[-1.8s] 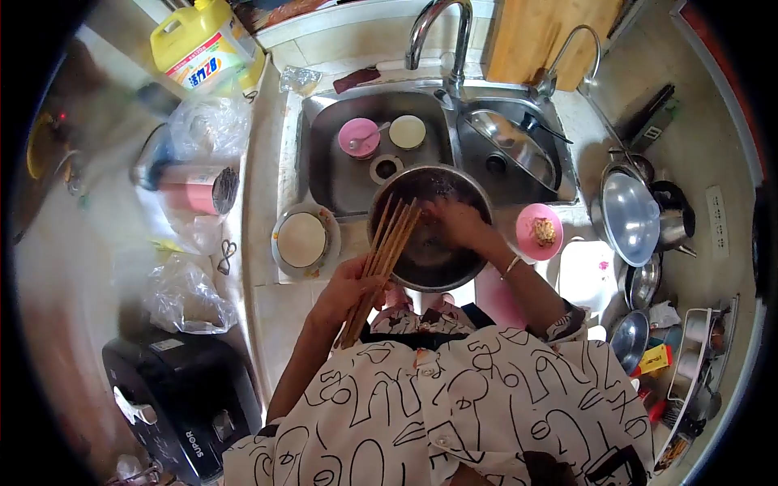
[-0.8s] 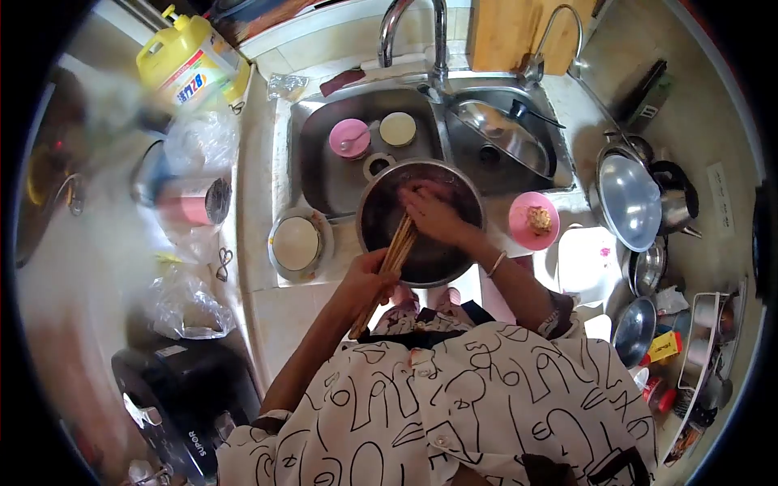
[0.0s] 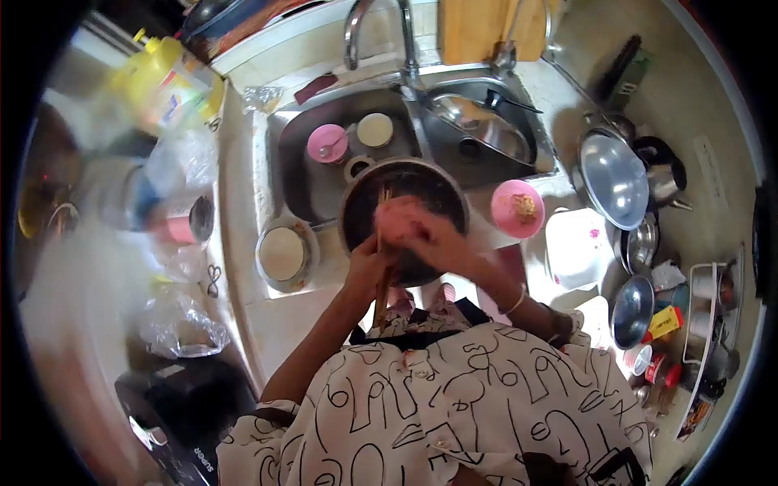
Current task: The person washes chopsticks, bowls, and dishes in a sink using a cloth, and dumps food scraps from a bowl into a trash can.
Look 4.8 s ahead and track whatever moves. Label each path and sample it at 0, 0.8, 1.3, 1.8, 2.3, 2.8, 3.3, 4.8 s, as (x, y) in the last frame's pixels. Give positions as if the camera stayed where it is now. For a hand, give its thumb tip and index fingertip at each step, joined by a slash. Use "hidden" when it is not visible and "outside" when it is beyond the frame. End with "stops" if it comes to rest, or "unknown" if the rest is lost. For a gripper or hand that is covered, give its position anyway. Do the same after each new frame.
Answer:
bundle of wooden chopsticks: (383, 258) (358, 276) (380, 258) (376, 268) (353, 269) (383, 252) (371, 272) (367, 271)
pink dishcloth: (399, 219) (403, 192) (398, 208) (400, 194) (418, 196) (394, 222) (403, 192) (397, 186)
left hand: (395, 253)/(396, 241) (369, 287)/(371, 259) (392, 254)/(394, 233) (388, 263)/(392, 251) (368, 286)/(363, 271) (391, 240)/(399, 240) (378, 277)/(380, 275) (373, 282)/(379, 271)
right hand: (400, 239)/(391, 212) (406, 214)/(396, 192) (400, 227)/(386, 203) (390, 217)/(381, 206) (415, 213)/(401, 196) (396, 244)/(389, 216) (387, 207)/(384, 196) (400, 185)/(398, 179)

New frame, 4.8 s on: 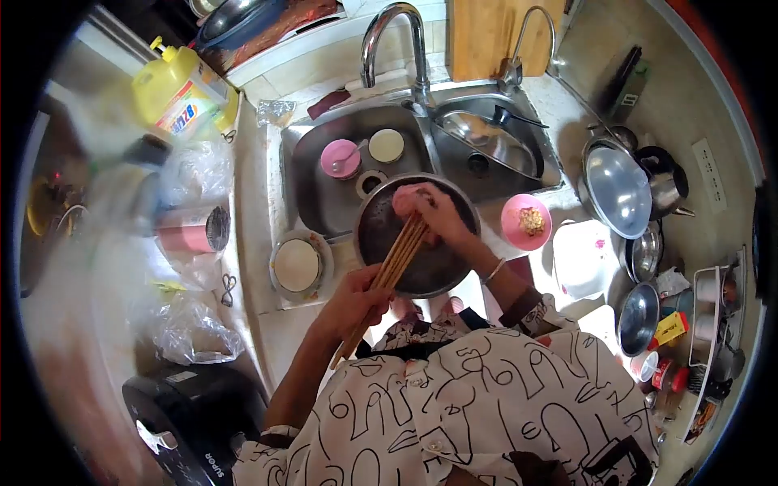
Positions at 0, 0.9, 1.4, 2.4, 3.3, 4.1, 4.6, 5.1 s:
bundle of wooden chopsticks: (384, 282) (400, 198) (390, 269) (389, 268) (387, 253) (366, 284) (388, 239) (391, 270)
pink dishcloth: (411, 200) (386, 209) (398, 229) (425, 200) (394, 234) (423, 216) (421, 224) (397, 226)
left hand: (391, 292)/(396, 281) (413, 231)/(415, 221) (388, 272)/(399, 264) (395, 293)/(400, 279) (402, 263)/(407, 256) (365, 316)/(365, 306) (391, 264)/(395, 268) (403, 298)/(405, 286)
right hand: (414, 200)/(411, 194) (393, 217)/(388, 204) (397, 258)/(385, 249) (425, 208)/(422, 188) (397, 282)/(382, 251) (419, 225)/(411, 206) (430, 238)/(423, 211) (391, 260)/(380, 238)

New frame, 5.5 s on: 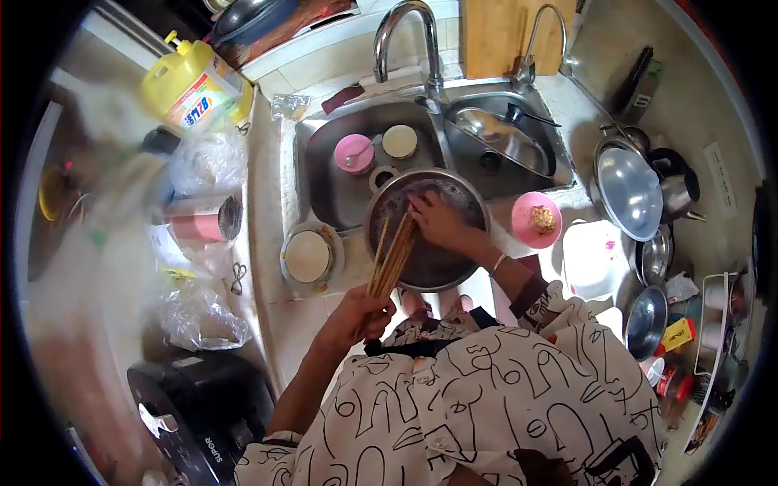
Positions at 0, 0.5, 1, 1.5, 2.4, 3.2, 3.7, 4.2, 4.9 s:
bundle of wooden chopsticks: (385, 277) (403, 253) (403, 261) (380, 256) (407, 255) (391, 257) (400, 250) (410, 271) (373, 260)
pink dishcloth: (423, 204) (424, 210) (420, 217) (438, 212) (446, 211) (438, 214) (425, 211) (406, 224) (424, 216)
left hand: (388, 303)/(389, 302) (414, 270)/(415, 261) (407, 281)/(411, 269) (371, 304)/(381, 287) (380, 238)/(411, 248) (399, 273)/(400, 271) (412, 267)/(414, 264) (421, 274)/(424, 266) (373, 301)/(378, 284)
right hand: (414, 216)/(410, 198) (425, 231)/(417, 205) (407, 240)/(394, 224) (431, 212)/(437, 189) (406, 246)/(402, 235) (428, 229)/(422, 202) (434, 221)/(428, 204) (417, 224)/(409, 213) (431, 210)/(430, 198)

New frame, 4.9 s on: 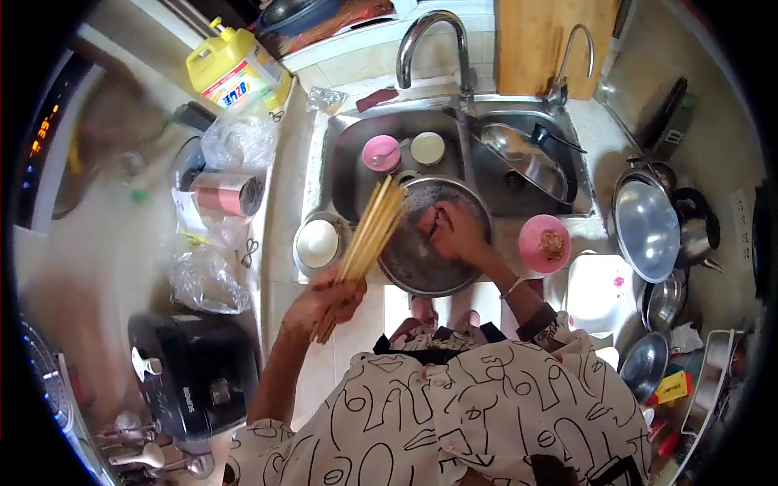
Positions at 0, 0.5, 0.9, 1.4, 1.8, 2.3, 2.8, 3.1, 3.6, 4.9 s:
bundle of wooden chopsticks: (362, 253) (306, 167) (310, 168) (317, 166) (322, 167) (395, 177) hidden hidden hidden hidden
pink scrap bowl: (545, 243) (545, 243) (545, 243) (545, 243) (545, 243) (555, 259) (554, 351) (531, 399) (501, 481) outside
left hand: (360, 292)/(368, 277) (311, 185)/(304, 168) (317, 181)/(316, 178) (323, 175)/(321, 171) (320, 178)/(318, 169) (450, 210)/(459, 172) (551, 342)/(565, 336) (523, 398)/(544, 384) (505, 481)/(516, 476) outside
right hand: (440, 218)/(441, 206) (450, 230)/(448, 206) (485, 252)/(483, 228) (549, 273)/(553, 268) (551, 259)/(553, 251) (564, 275)/(561, 259) (551, 381)/(557, 362) (524, 422)/(537, 410) outside outside

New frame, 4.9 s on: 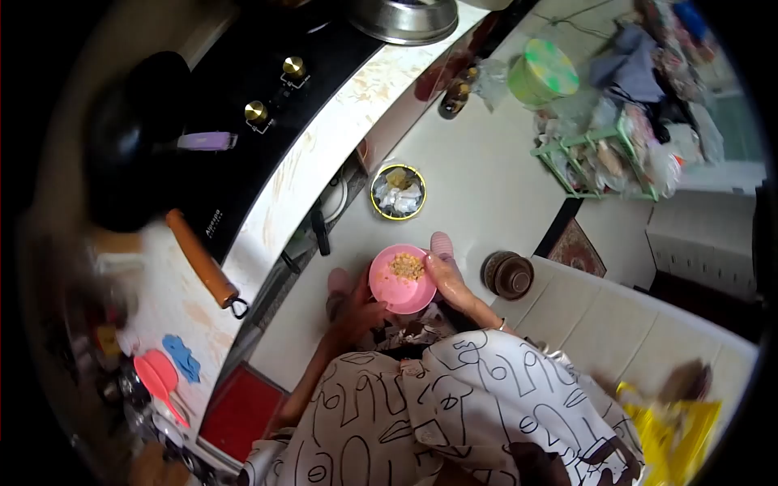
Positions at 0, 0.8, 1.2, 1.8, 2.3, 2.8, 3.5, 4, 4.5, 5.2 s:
pink scrap bowl: (402, 278) (425, 276) (403, 290) (428, 238) (431, 229) (423, 219) (406, 209) (404, 206) (408, 206) (415, 202)
crumpled white tissue: hidden hidden hidden hidden (386, 198) (390, 177) (407, 203) (408, 198) (406, 202) (394, 185)
left hand: (387, 301)/(383, 264) (427, 308)/(406, 291) (416, 303)/(397, 301) (433, 243)/(426, 247) (439, 233)/(431, 238) (430, 224)/(422, 229) (416, 208)/(404, 214) (409, 202)/(403, 205) (408, 207)/(403, 211) (413, 209)/(411, 209)
right hand: (429, 257)/(413, 258) (430, 236)/(426, 249) (435, 194)/(417, 191) (415, 177)/(397, 181) (395, 186)/(388, 200) (396, 175)/(389, 176) (422, 209)/(414, 207) (417, 191)/(414, 190) (417, 194)/(411, 197) (412, 181)/(407, 184)

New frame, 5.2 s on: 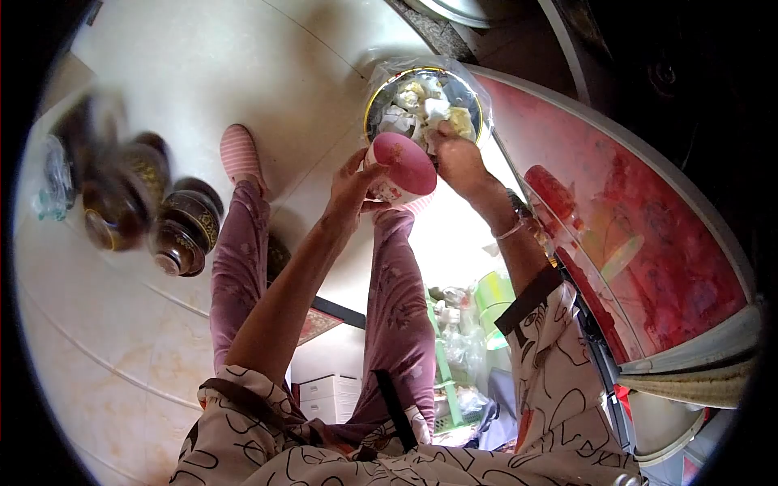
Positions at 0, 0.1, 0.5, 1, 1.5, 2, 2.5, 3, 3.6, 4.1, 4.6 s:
pink scrap bowl: (400, 169) (400, 168) (403, 166) (403, 167) (396, 159) (398, 165) (382, 188) (313, 276) hidden hidden hidden
crumpled white tissue: (435, 117) (430, 121) (407, 146) (427, 118) (423, 114) (412, 134) (429, 106) (373, 113) hidden hidden hidden
left hand: (385, 164)/(380, 149) (382, 163)/(379, 147) (394, 165)/(388, 146) (379, 168)/(378, 145) (373, 157)/(376, 141) (383, 164)/(388, 142) (347, 193)/(361, 157) (259, 299)/(271, 233) unknown
right hand: (437, 155)/(431, 142) (435, 155)/(430, 141) (398, 164)/(398, 154) (425, 152)/(420, 139) (432, 147)/(428, 136) (396, 166)/(394, 152) (449, 139)/(441, 119) (370, 245)/(361, 208) unknown

